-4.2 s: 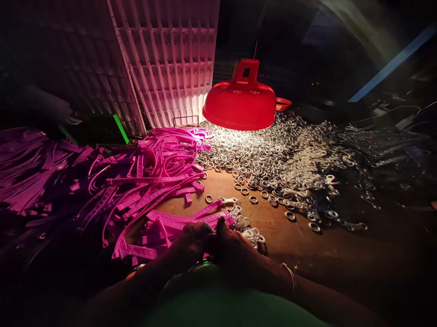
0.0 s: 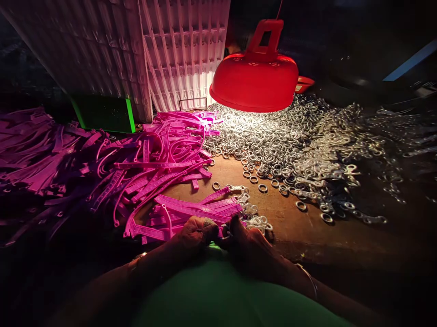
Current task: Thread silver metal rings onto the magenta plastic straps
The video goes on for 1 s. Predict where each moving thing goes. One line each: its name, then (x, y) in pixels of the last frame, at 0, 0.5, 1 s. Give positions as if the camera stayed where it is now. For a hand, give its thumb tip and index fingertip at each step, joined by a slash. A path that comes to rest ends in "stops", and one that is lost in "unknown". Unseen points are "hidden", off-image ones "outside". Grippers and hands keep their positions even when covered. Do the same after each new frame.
left hand: (221, 226)/(212, 244) (226, 232)/(220, 246) (228, 235)/(214, 251)
right hand: (225, 243)/(220, 230) (224, 242)/(224, 235) (234, 251)/(239, 253)

